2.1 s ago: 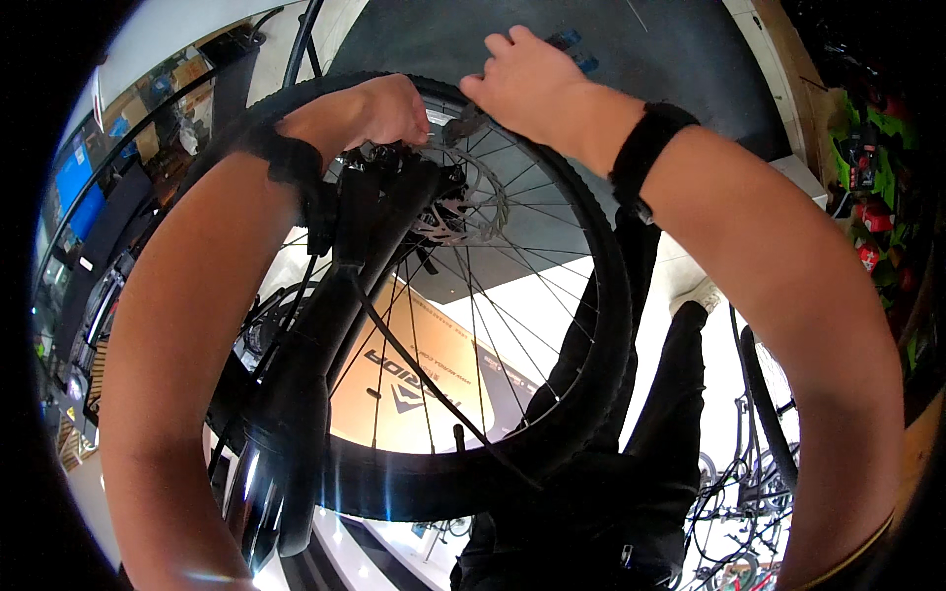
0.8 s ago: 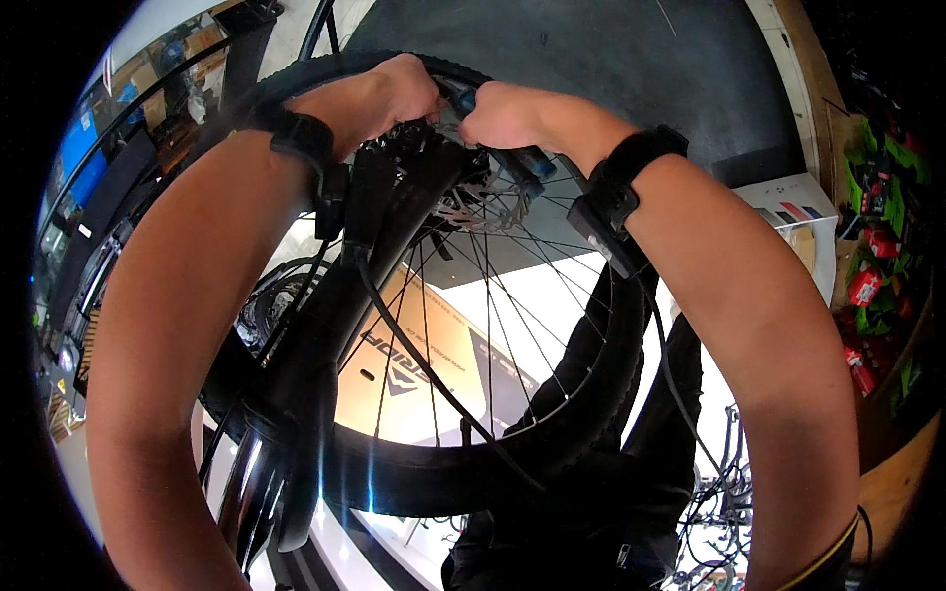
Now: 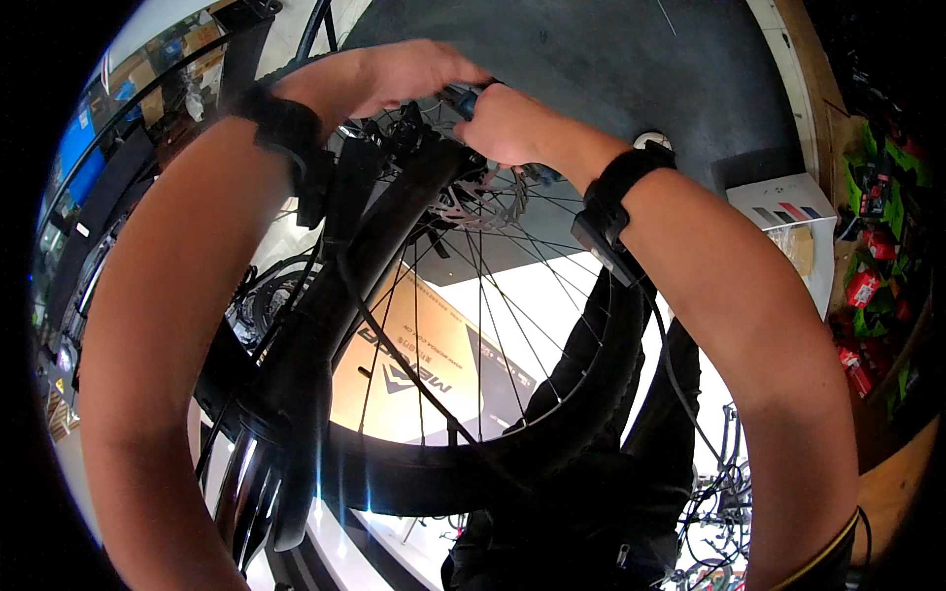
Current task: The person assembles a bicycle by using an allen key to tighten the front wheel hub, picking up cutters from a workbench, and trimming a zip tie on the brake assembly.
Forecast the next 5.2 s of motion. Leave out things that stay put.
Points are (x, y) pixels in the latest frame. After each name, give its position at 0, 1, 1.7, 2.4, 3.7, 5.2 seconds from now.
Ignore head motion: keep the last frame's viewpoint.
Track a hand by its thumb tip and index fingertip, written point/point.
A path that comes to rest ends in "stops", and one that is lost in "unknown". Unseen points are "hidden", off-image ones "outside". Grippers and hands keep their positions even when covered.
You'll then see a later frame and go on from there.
left hand: (485, 73)/(458, 80) (485, 87)/(443, 94) (437, 116)/(436, 114) (429, 113)/(426, 118) stops
right hand: (464, 136)/(494, 146) (459, 132)/(494, 136) (458, 147)/(493, 157) (459, 141)/(479, 151) (459, 140)/(476, 156) (441, 138)/(467, 149)

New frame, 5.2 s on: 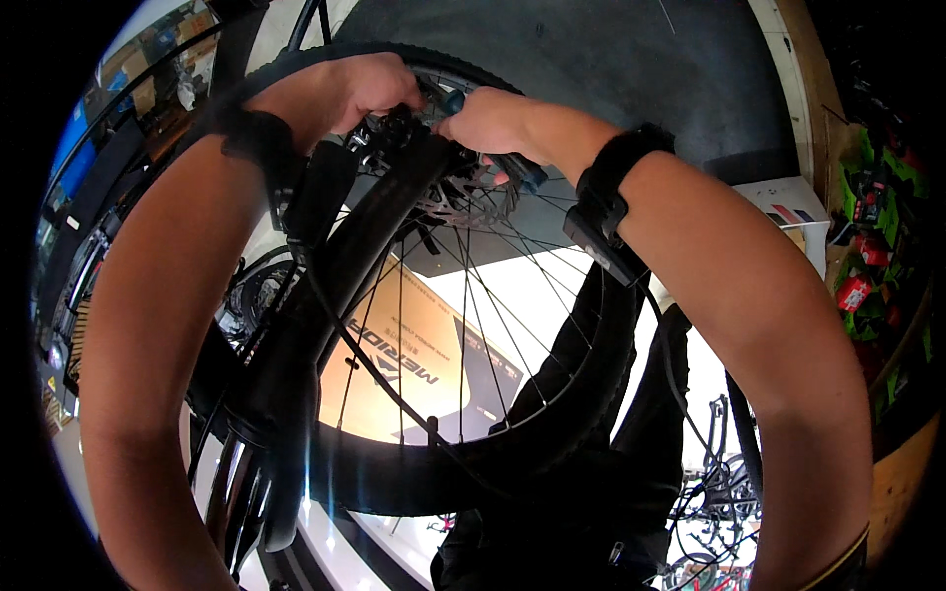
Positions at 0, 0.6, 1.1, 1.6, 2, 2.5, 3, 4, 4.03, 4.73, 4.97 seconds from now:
blue-handled cutting pliers: (452, 105) (450, 107) (639, 122) (762, 295) (758, 374) (740, 472) (808, 571) hidden hidden hidden hidden
pale pink bicycle with black handlebar and fork: (269, 402) (269, 402) (269, 402) (269, 402) (269, 402) (269, 402) (269, 402) (269, 402) (269, 402) (119, 499) (100, 474)
left hand: (420, 113)/(421, 114) (394, 117)/(415, 114) (431, 108)/(425, 117) (567, 44)/(554, 34) (812, 297)/(814, 279) outside outside (452, 457)/(449, 450) (434, 465)/(430, 457) outside outside
right hand: (432, 133)/(457, 144) (438, 125)/(479, 150) (611, 123)/(634, 165) (750, 302)/(756, 316) (753, 392)/(762, 387) (730, 491)/(741, 480) (786, 580)/(802, 579) unknown

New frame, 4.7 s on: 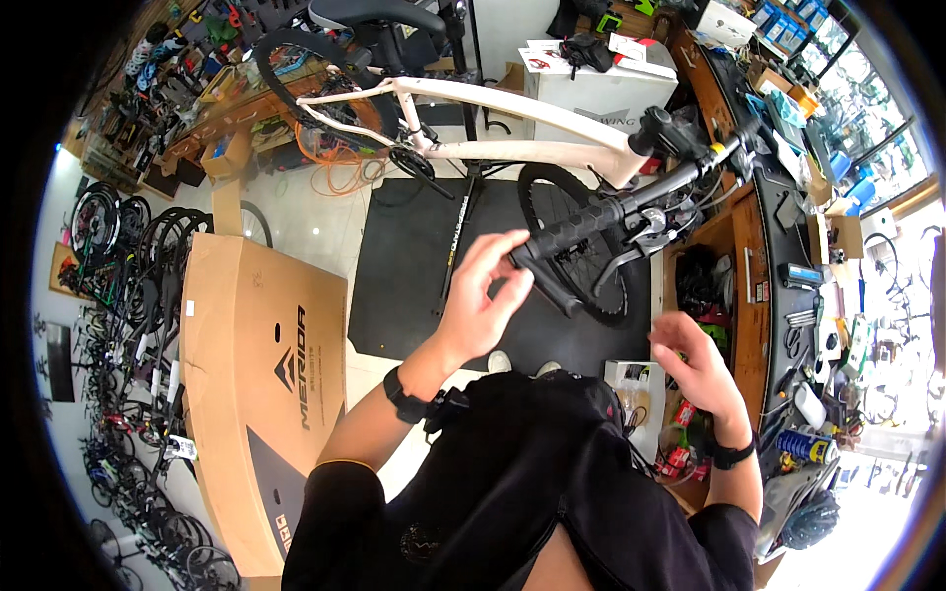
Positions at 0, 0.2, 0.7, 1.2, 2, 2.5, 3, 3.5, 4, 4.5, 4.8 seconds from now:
pale pink bicycle with black handlebar and fork: (621, 160) (622, 157) (621, 158) (626, 163) (476, 232) stops
left hand: (523, 275)/(528, 236) (563, 346)/(576, 298) (407, 361)/(406, 354) (370, 338)/(368, 340) (419, 349)/(422, 354) (461, 318)/(460, 320) (572, 344)/(572, 340) (680, 299)/(681, 297) (679, 245)/(674, 241) (680, 233)/(676, 227) (687, 232)/(683, 235)
right hand: (659, 351)/(661, 327) (644, 343)/(656, 303) (650, 347)/(666, 317) (643, 375)/(707, 347) (675, 426)/(693, 408) (679, 456)/(694, 446) (744, 401)/(754, 394) (762, 359)/(772, 353) (756, 382)/(772, 380) (771, 389)/(786, 378) (773, 386)/(783, 381)

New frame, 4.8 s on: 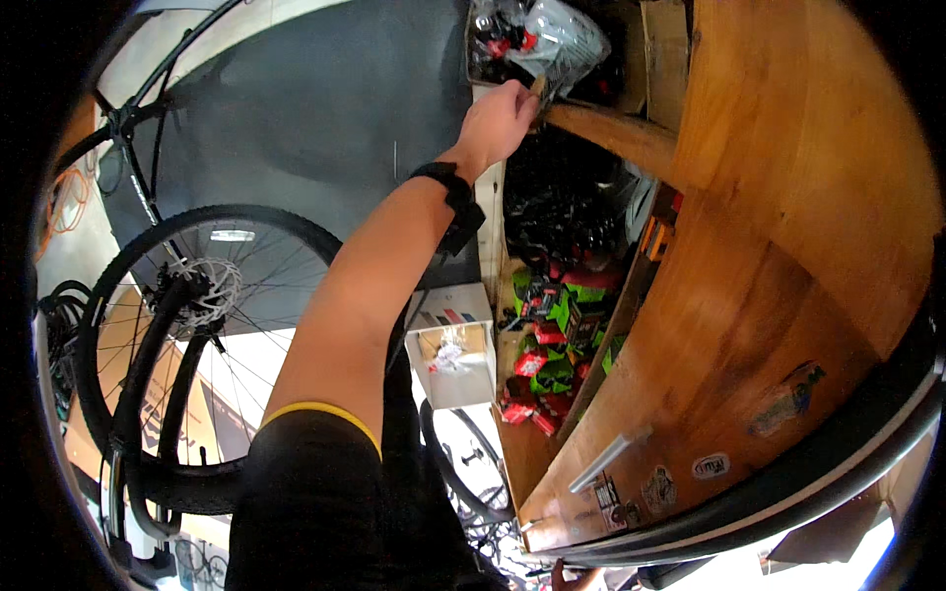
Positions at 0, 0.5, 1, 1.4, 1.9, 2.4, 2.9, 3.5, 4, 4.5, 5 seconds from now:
gray plastic parts bag: (566, 40) (566, 40) (566, 40) (566, 40) (566, 40) (566, 40) (566, 40) (566, 40) (566, 40) (566, 40) (506, 20)
black plastic bag: (562, 199) (586, 210) (569, 198) (560, 193) (555, 185) (557, 190) (563, 200) stops
left hand: (532, 105)/(524, 104) (571, 177)/(573, 150) (532, 181)/(544, 166) (518, 206)/(520, 182) (544, 241)/(554, 216) (558, 256)/(551, 237) (561, 299)/(552, 295) (573, 278)/(563, 265) (539, 82)/(536, 75) (598, 104)/(599, 99) (584, 29)/(588, 25)

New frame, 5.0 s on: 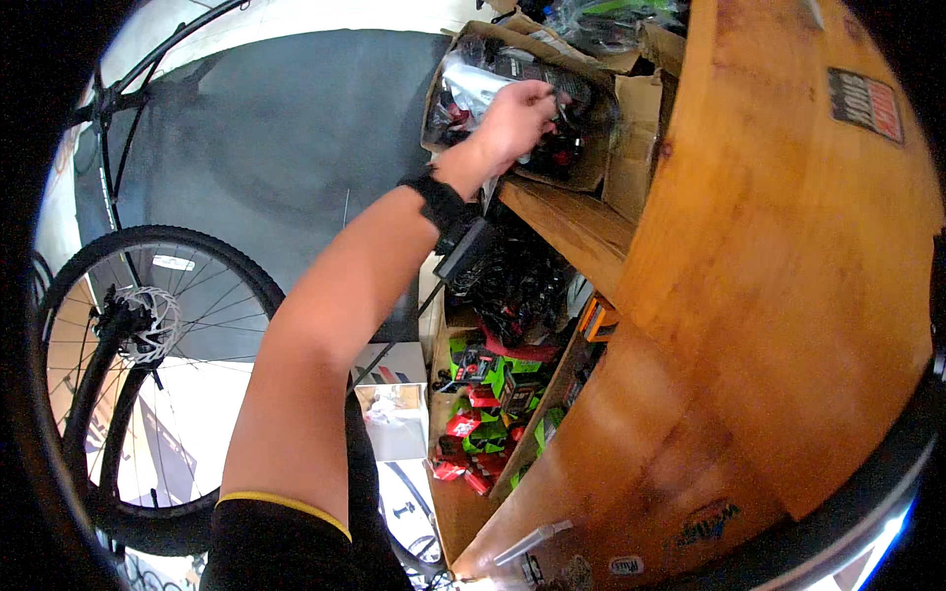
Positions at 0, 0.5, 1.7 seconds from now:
black bicycle part in clear wrapper: (559, 106) (463, 129) outside
gray plastic parts bag: (473, 86) (528, 147) hidden
left hand: (550, 104)/(556, 99) (457, 148)/(474, 139) outside

